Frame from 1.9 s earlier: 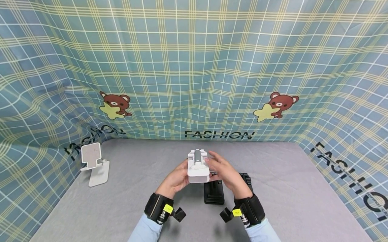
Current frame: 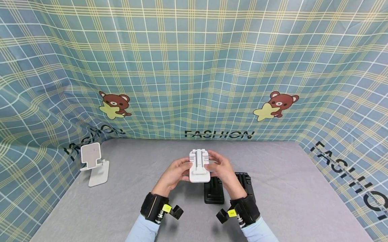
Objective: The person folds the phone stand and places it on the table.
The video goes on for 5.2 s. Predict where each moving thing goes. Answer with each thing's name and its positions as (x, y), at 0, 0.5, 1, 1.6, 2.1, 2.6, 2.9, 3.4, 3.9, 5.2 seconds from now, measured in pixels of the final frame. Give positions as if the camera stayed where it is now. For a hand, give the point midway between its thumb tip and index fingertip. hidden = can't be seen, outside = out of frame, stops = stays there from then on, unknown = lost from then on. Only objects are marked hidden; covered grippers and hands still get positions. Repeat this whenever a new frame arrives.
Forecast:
white folding phone stand: (199, 166) (198, 166) (191, 175) (188, 183) (189, 185) (190, 188) stops
white folding phone stand: (95, 164) (95, 164) (95, 164) (95, 164) (95, 164) (95, 164) (95, 164) (95, 164) (95, 164) (186, 156)
left hand: (194, 162) (192, 163) (186, 174) (184, 184) (182, 184) (170, 170) (132, 142) (79, 150) (87, 156) (178, 147)
right hand: (207, 159) (205, 160) (198, 170) (196, 179) (196, 180) (195, 181) (195, 181) (195, 181) (194, 182) (201, 156)

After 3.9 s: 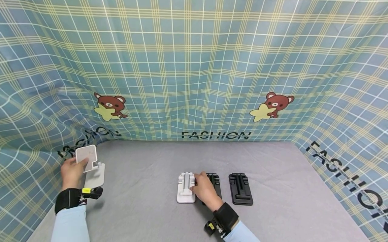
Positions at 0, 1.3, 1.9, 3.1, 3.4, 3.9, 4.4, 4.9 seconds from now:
white folding phone stand: (90, 167) (183, 158) (196, 167) (202, 165) stops
left hand: (82, 159) (175, 149) (190, 158) (174, 152) (194, 168) (200, 173) stops
right hand: (192, 184) (199, 157) (202, 154) (205, 154) (205, 154) (204, 155) (202, 156) (201, 161)

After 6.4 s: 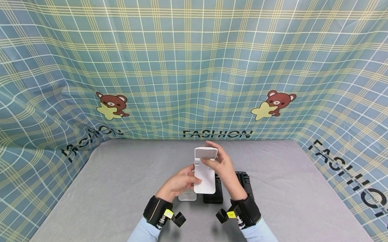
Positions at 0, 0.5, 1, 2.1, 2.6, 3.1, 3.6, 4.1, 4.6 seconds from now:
white folding phone stand: (205, 171) (204, 172) (203, 172) (197, 168) stops
left hand: (203, 175) (203, 176) (201, 174) (194, 166) stops
right hand: (205, 152) (205, 154) (202, 158) (202, 173) (204, 156) (205, 158) stops

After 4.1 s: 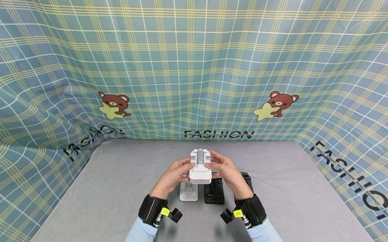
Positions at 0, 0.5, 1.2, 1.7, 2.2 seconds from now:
white folding phone stand: (200, 167) (200, 167) (198, 168) (182, 173) (168, 181)
left hand: (196, 163) (195, 165) (192, 165) (178, 172) (164, 181)
right hand: (208, 158) (207, 159) (204, 160) (191, 171) (174, 183)

